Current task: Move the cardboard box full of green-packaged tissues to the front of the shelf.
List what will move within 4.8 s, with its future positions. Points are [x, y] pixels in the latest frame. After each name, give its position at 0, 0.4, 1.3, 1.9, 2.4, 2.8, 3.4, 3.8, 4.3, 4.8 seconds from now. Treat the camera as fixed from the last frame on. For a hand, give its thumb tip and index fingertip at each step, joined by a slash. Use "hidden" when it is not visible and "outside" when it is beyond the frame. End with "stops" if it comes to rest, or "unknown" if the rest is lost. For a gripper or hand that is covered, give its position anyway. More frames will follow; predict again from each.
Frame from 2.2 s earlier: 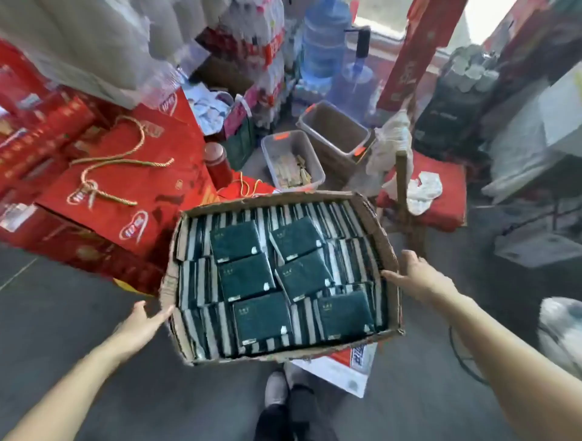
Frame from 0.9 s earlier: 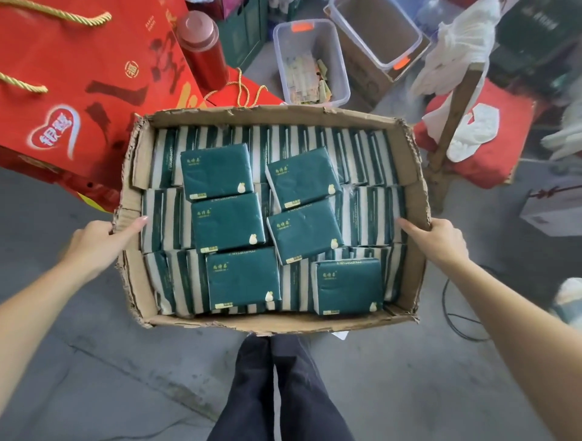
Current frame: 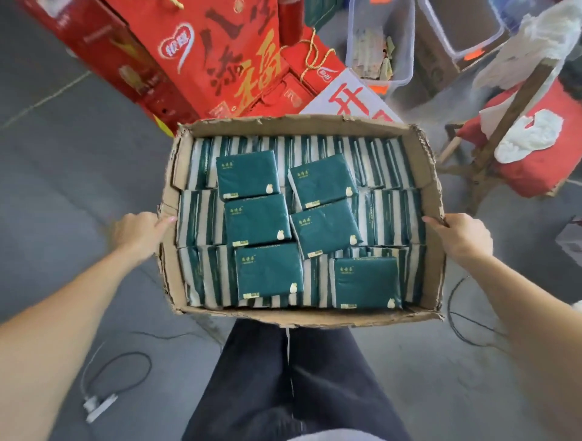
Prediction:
cardboard box of tissue packs: [300, 221] [221, 255] outside outside outside outside outside outside outside outside
left hand: [171, 212]/[150, 240] [67, 286]/[48, 326] outside outside outside outside outside outside outside outside
right hand: [426, 215]/[440, 238] [362, 220]/[387, 238] outside outside outside outside outside outside outside outside

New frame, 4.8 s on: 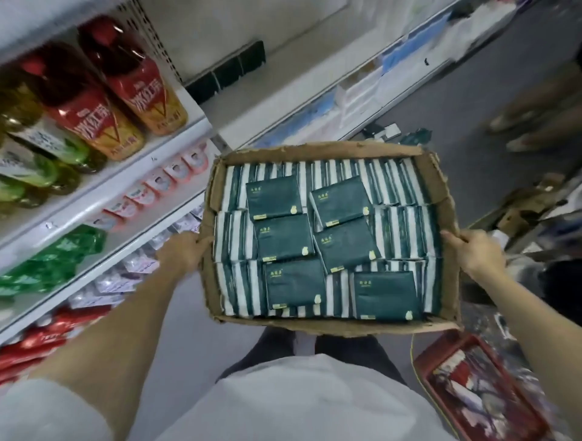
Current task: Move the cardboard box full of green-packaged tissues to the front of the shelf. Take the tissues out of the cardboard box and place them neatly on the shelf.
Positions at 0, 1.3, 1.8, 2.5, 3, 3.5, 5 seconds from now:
cardboard box of tissue packs: [329, 238] [315, 189] [303, 176] [303, 180] stops
green tissue pack: [341, 201] [341, 201] [341, 201] [341, 201] [341, 201] [341, 201] [314, 148]
left hand: [209, 234]/[196, 258] [259, 213]/[258, 227] [254, 207]/[252, 219] [256, 202]/[256, 221] [267, 177]/[260, 184] [274, 173]/[265, 175] [287, 159]/[272, 157]
right hand: [443, 229]/[454, 253] [367, 145]/[377, 150] [349, 140]/[359, 142] [344, 144]/[358, 148] [310, 151]/[322, 148] [299, 154]/[308, 145] [296, 158]/[292, 150]

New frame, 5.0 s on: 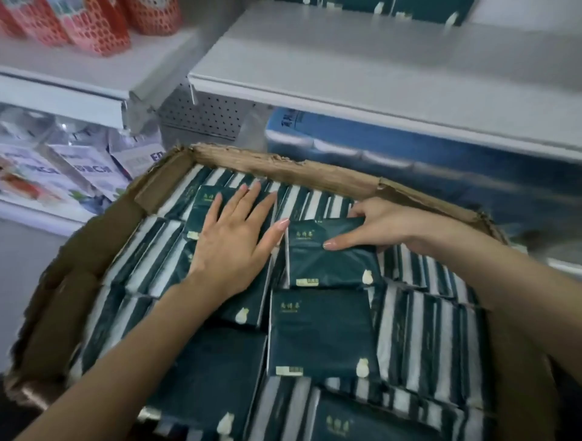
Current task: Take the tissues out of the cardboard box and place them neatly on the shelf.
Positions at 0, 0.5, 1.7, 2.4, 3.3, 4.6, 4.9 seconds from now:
green tissue pack: [331, 253] [380, 214] outside stops
green tissue pack: [218, 211] [218, 211] [218, 211] [218, 211] [218, 211] [272, 151] [410, 99]
left hand: [283, 219]/[274, 188] [339, 191]/[331, 169] outside outside [228, 184]/[235, 167] [206, 160]/[217, 147] [346, 110]/[344, 98]
right hand: [319, 242]/[338, 225] [396, 212]/[416, 181] [526, 11]/outside [518, 10]/outside [283, 222]/[296, 185] [299, 161]/[322, 143] [429, 118]/[447, 84]

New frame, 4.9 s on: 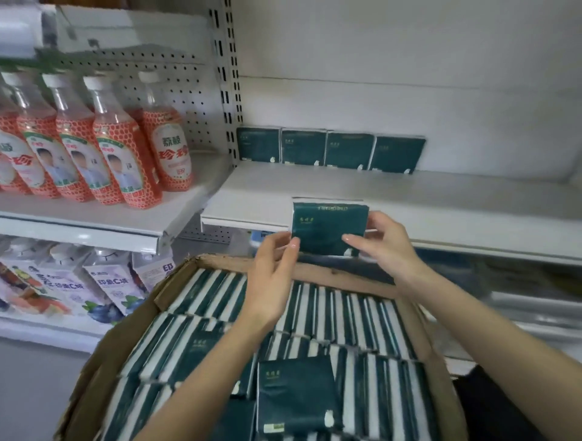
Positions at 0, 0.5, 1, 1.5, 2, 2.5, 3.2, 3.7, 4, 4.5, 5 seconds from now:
green tissue pack: [329, 228] [459, 181] [453, 160] [446, 159] stops
green tissue pack: [297, 395] [297, 395] [297, 395] [297, 395] [297, 395] [297, 395] [305, 392] [343, 309] [422, 247] [531, 181] [504, 164]
left hand: [294, 240]/[294, 231] [408, 182]/[405, 175] [407, 153]/[404, 150] [407, 151]/[404, 150] [408, 178]/[399, 172] [286, 283]/[279, 272] [237, 397]/[235, 341] [315, 317]/[306, 290] [400, 251]/[386, 224] [455, 164]/[446, 163] [447, 163]/[435, 157]
right hand: [344, 236]/[349, 217] [470, 192]/[481, 176] [457, 167]/[474, 159] [455, 164]/[470, 167] [460, 175]/[455, 178] [297, 331]/[290, 315] [294, 396]/[296, 362] [347, 316]/[341, 289] [429, 246]/[435, 220] [539, 183]/[555, 166] [499, 170]/[541, 147]

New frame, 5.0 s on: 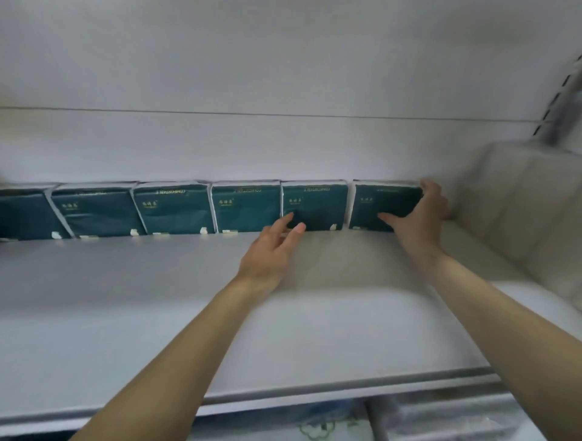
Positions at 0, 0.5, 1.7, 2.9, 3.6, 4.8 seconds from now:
green tissue pack: [386, 206] [374, 204] stops
green tissue pack: hidden hidden outside outside [380, 312] [433, 204]
right hand: [380, 216]/[419, 184] [374, 219]/[417, 197] outside outside [415, 320]/[416, 275] [425, 209]/[465, 185]

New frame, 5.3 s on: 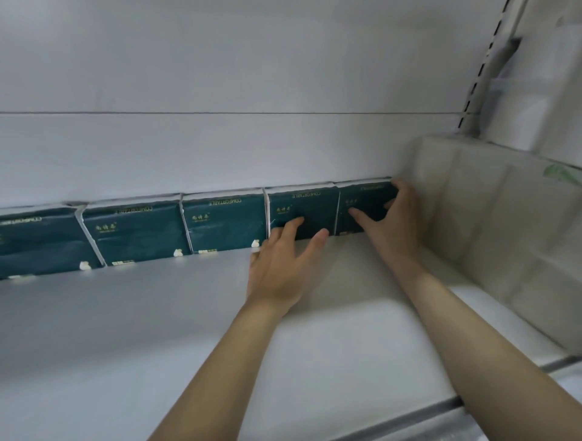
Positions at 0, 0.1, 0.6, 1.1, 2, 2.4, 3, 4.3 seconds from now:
left hand: [320, 227]/[305, 213] [320, 227]/[305, 212] [297, 262]/[285, 246] unknown
right hand: [352, 209]/[390, 180] [350, 207]/[389, 178] [335, 221]/[355, 209] unknown

